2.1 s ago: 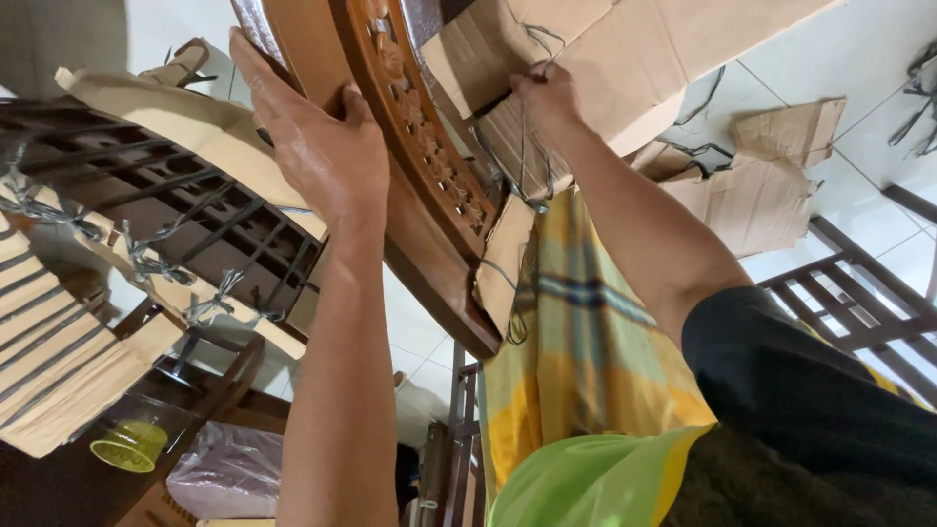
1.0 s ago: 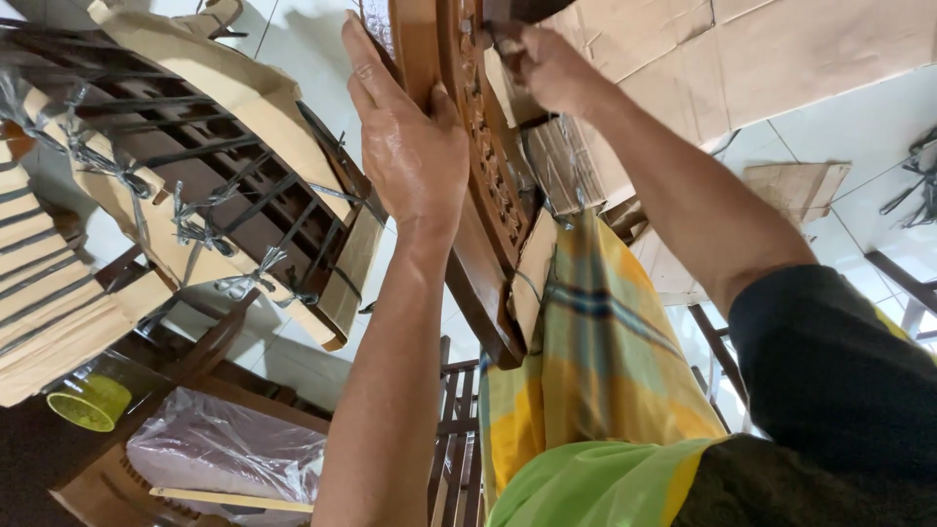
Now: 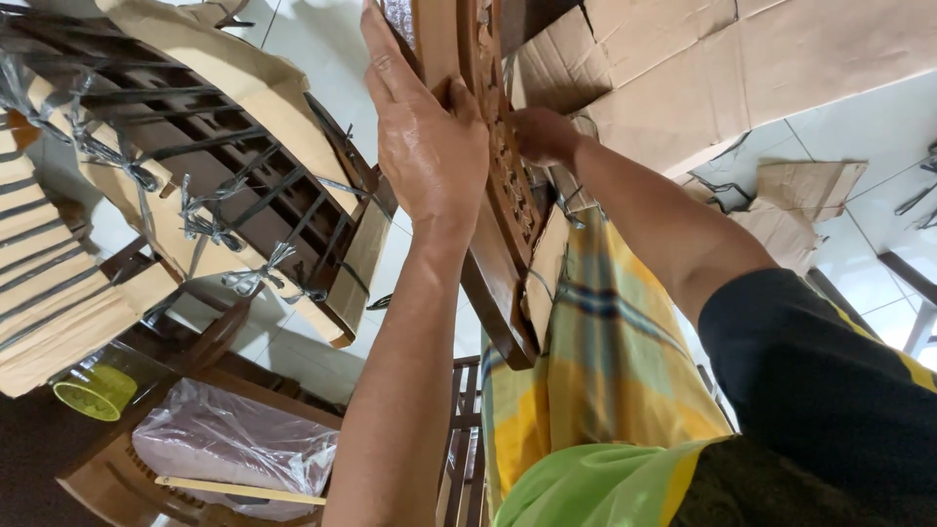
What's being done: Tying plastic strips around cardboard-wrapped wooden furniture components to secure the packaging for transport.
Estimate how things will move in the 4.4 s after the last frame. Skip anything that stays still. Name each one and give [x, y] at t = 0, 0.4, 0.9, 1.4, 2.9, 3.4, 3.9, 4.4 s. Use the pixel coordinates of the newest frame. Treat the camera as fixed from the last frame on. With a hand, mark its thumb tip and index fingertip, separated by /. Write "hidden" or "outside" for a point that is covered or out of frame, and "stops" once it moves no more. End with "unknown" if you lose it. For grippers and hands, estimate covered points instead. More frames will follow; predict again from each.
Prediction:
grey plastic tying strip: [568, 193] [564, 194] [565, 203] [588, 177] [619, 261] [597, 239] [550, 205] [587, 262]
left hand: [450, 81]/[358, 17] [452, 83]/[358, 20] [455, 85]/[364, 20] [448, 83]/[359, 16] [448, 82]/[356, 27] [450, 89]/[354, 32] [462, 92]/[366, 37] [444, 86]/[366, 24]
right hand: [525, 136]/[506, 121] [504, 110]/[499, 100] [501, 129]/[496, 119] [532, 183]/[524, 185] [597, 263]/[596, 257] [534, 174]/[546, 170] [549, 193]/[539, 190] [596, 276]/[578, 270]

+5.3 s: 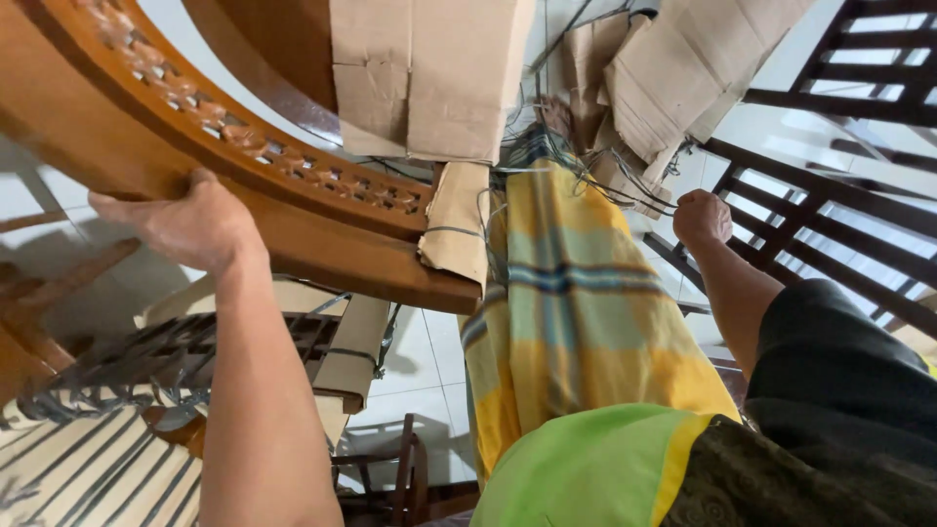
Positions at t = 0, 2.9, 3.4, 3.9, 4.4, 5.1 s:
grey plastic tying strip: [632, 187] [607, 98] hidden hidden hidden hidden
creased cardboard sheet with blue print underneath: [695, 66] [694, 2] outside outside outside [371, 56]
left hand: [196, 175]/[89, 205] [191, 234]/[175, 205] [184, 199]/[100, 211] [306, 165]/[190, 145] [369, 142]/[373, 141] [262, 147]/[272, 153]
right hand: [694, 209]/[674, 205] outside outside [567, 21]/outside [397, 46]/outside [512, 84]/[529, 87]

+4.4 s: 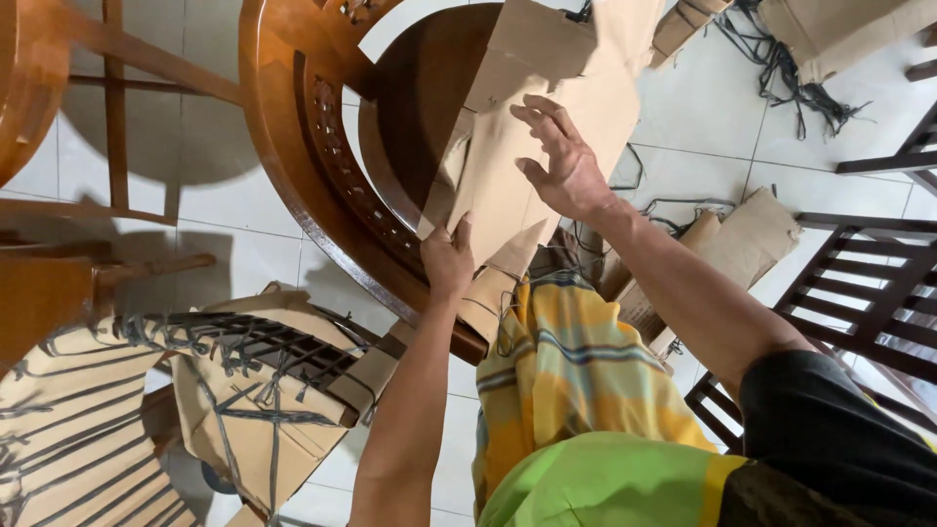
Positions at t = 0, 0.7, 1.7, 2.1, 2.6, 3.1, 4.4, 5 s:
creased cardboard sheet with blue print underneath: [534, 132] [490, 171] [508, 133] [500, 115] [474, 115] [469, 114] [460, 106] [444, 96]
left hand: [472, 217]/[472, 219] [400, 199]/[400, 207] [324, 197]/[255, 178] [321, 197]/[279, 191] [320, 193]/[277, 190] [317, 184]/[277, 186] stops
right hand: [522, 162]/[512, 109] [570, 223]/[581, 232] [540, 187]/[548, 177] [517, 189]/[528, 183] [489, 190]/[496, 184] [478, 183]/[488, 171] [488, 163]/[493, 140] [415, 140]/[395, 109]

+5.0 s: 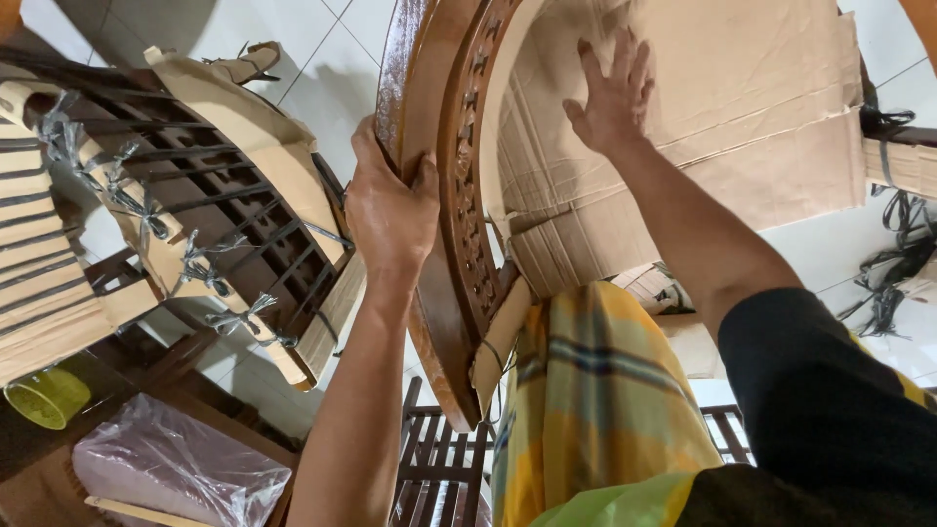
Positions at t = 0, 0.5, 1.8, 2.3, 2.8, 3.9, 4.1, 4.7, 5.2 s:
creased cardboard sheet with blue print underneath: [651, 91] [650, 83] [669, 89] [674, 92] [680, 97] [661, 105] [664, 106] [656, 112] [656, 103]
left hand: [427, 157]/[372, 123] [423, 158]/[370, 124] [427, 160]/[377, 119] [428, 162]/[379, 120] [427, 162]/[379, 125] [430, 161]/[380, 127] [429, 161]/[383, 127] stops
right hand: [570, 106]/[583, 43] [541, 78]/[554, 2] [575, 2]/[574, 11] unknown

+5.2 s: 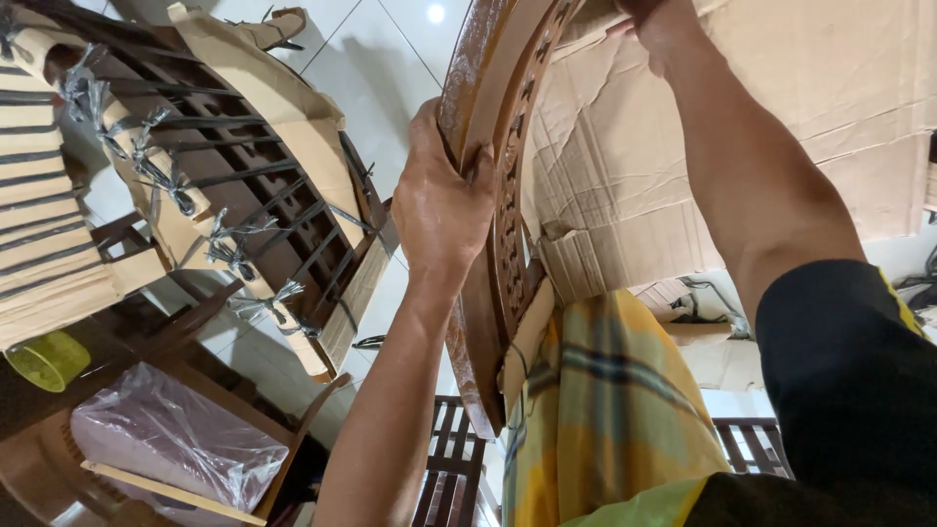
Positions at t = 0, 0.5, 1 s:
right hand: outside [587, 52]/outside [595, 49]/outside

